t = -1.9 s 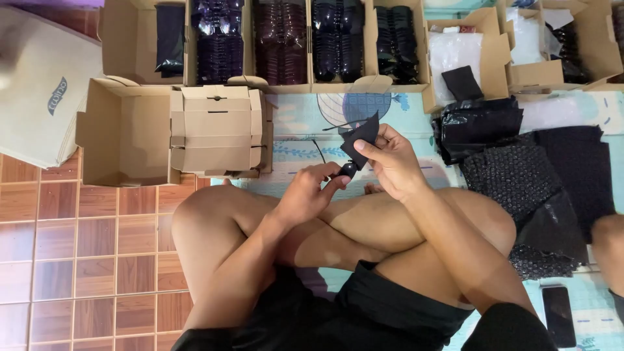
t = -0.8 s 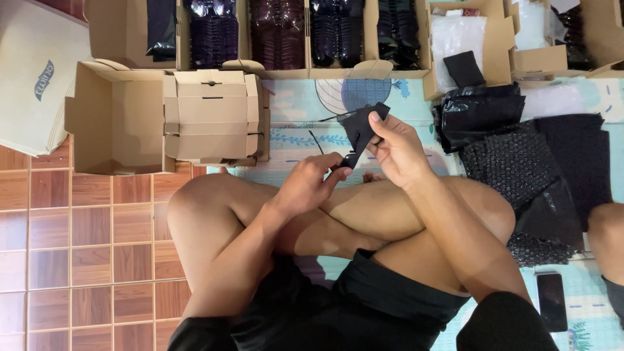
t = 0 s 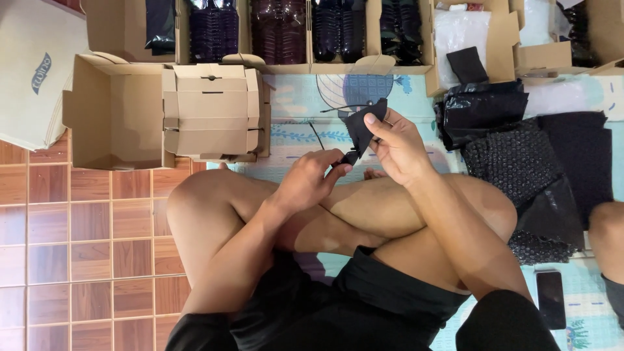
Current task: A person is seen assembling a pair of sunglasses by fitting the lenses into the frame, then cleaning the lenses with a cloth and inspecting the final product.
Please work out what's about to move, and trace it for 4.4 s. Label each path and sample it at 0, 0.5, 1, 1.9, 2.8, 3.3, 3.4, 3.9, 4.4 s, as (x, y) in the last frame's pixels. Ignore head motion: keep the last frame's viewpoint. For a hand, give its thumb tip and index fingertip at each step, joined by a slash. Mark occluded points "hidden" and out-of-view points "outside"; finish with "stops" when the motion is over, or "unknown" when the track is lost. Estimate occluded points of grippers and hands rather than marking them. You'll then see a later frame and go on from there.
right hand: (367, 116)/(369, 117) (369, 118)/(368, 118) (372, 112)/(370, 119) (378, 113)/(373, 118) (358, 128)/(362, 120) (359, 126)/(364, 118) (359, 127)/(367, 119) (369, 116)/(371, 116) (372, 114)/(377, 111)

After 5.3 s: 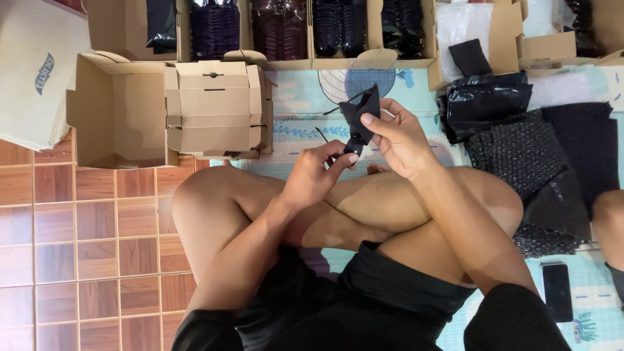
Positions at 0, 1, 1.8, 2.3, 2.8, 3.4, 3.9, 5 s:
black cleaning cloth: (361, 110) (365, 113) (364, 115) (365, 110) (362, 110) (380, 106) (375, 105) (366, 110)
right hand: (365, 118)/(370, 104) (358, 121)/(364, 123) (357, 124)/(363, 118) (368, 119)/(366, 113) (355, 123)/(358, 109) (384, 100)/(380, 104) (381, 108)/(376, 103) (361, 116)/(366, 114)

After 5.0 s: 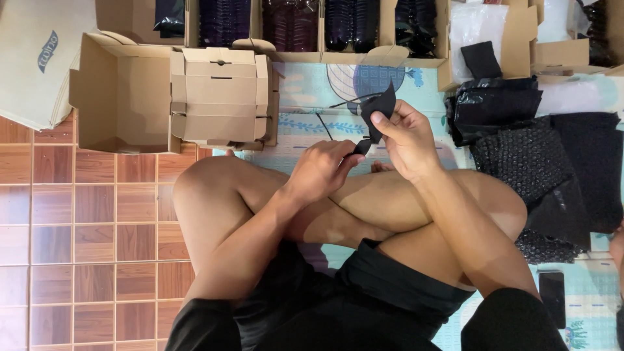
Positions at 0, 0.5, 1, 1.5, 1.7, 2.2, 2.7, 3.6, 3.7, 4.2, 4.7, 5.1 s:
dark sunglasses: (369, 136) (371, 139) (367, 136) (367, 137) (370, 140) (371, 137) (374, 139) (367, 112) (381, 103) (375, 102) (370, 102) (377, 106)
black cleaning cloth: (378, 109) (381, 114) (374, 109) (374, 112) (375, 114) (384, 110) (387, 110) (363, 125) (373, 118) (363, 127) (362, 122) (359, 127)
left hand: (360, 156)/(350, 159) (363, 159)/(354, 164) (361, 156)/(354, 162) (364, 158)/(352, 163) (364, 160)/(352, 163) (361, 156)/(350, 161) (362, 160)/(354, 160) (361, 153)/(355, 146) (364, 153)/(361, 136) (338, 134)/(351, 146) (357, 144)/(355, 142) (339, 136)/(347, 140)
right hand: (373, 116)/(378, 114) (371, 119)/(373, 116) (367, 123)/(371, 112) (366, 126)/(370, 117) (377, 117)/(377, 122) (376, 121)/(375, 119) (381, 117)/(385, 111) (361, 129)/(360, 123) (373, 119)/(370, 115) (359, 137)/(355, 128) (350, 128)/(350, 123) (351, 132)/(354, 131)

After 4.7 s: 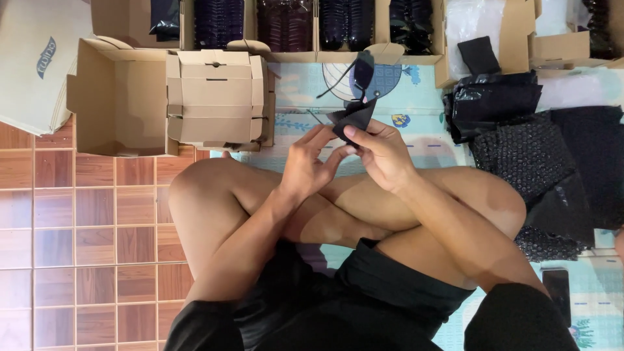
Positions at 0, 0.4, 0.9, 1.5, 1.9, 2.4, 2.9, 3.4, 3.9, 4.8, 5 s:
dark sunglasses: (361, 99) (368, 103) (365, 104) (361, 102) (361, 100) (365, 102) (371, 104) (366, 105) (374, 105) (373, 102) (369, 102)
left hand: (349, 143)/(347, 140) (331, 135)/(339, 139) (332, 135)/(339, 141) (338, 135)/(343, 140) (334, 133)/(339, 141) (344, 137)/(345, 142) (347, 139)/(350, 145) (348, 137)/(351, 145) (350, 136)/(356, 138) (343, 136)/(350, 144) (341, 136)/(346, 144)
right hand: (341, 127)/(341, 122) (342, 130)/(346, 129) (345, 130)/(347, 135) (352, 121)/(352, 125) (349, 129)/(355, 136) (347, 119)/(349, 120) (357, 110)/(358, 117) (360, 109)/(359, 118) (362, 108)/(361, 112) (357, 119)/(355, 116) (348, 134)/(350, 121)

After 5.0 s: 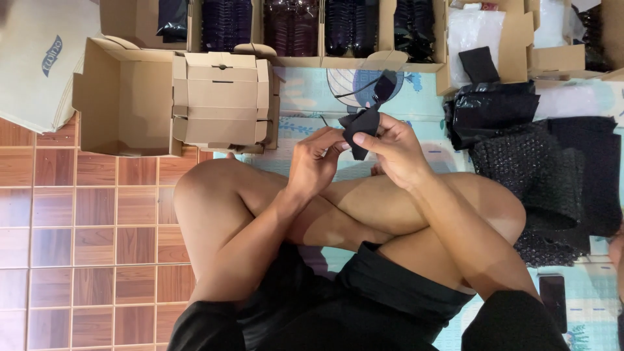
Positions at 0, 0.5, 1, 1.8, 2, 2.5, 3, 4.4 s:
dark sunglasses: (375, 105) (378, 106) (375, 106) (396, 117) (386, 113) (387, 113) (392, 118) (382, 130)
black cleaning cloth: (361, 128) (364, 129) (364, 128) (403, 112) (390, 113) (393, 113) (407, 107) (396, 102)
left hand: (347, 138)/(352, 146) (350, 140)/(354, 149) (347, 144)/(358, 152) (357, 145)/(361, 151) (359, 149)/(360, 154) (357, 150)/(362, 152) (359, 151)/(358, 154) (350, 150)/(360, 164)
right hand: (354, 136)/(356, 124) (359, 134)/(360, 127) (358, 128)/(358, 129) (398, 119)/(384, 117) (391, 109)/(383, 116) (388, 112)/(383, 112) (398, 114)/(387, 124) (407, 103)/(404, 101)

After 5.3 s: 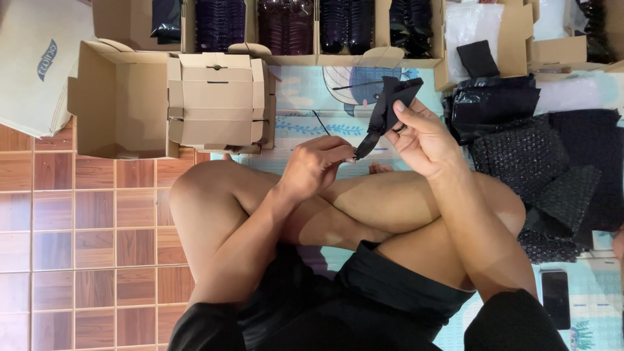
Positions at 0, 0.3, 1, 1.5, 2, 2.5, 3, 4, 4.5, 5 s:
dark sunglasses: (377, 129) (380, 130) (378, 128) (379, 127) (373, 120) (369, 106) (370, 107) (371, 106) stops
black cleaning cloth: (394, 99) (401, 102) (401, 103) (402, 103) (391, 103) (362, 126) (357, 129) (357, 129) (366, 119) (365, 123)
left hand: (344, 149)/(350, 163) (345, 150)/(352, 164) (341, 148)/(350, 161) (340, 146)/(349, 160) (336, 144)/(348, 156) (332, 135)/(343, 149) (334, 135)/(342, 154) (337, 135)/(343, 148) (347, 136)/(348, 142) (352, 140)/(345, 142)
right hand: (396, 103)/(394, 97) (409, 97)/(402, 98) (398, 104)/(399, 99) (402, 100)/(400, 101) (390, 104)/(386, 97) (354, 127)/(352, 127) (344, 135)/(352, 138) (348, 131)/(353, 136) (362, 123)/(363, 116) (354, 131)/(359, 119)

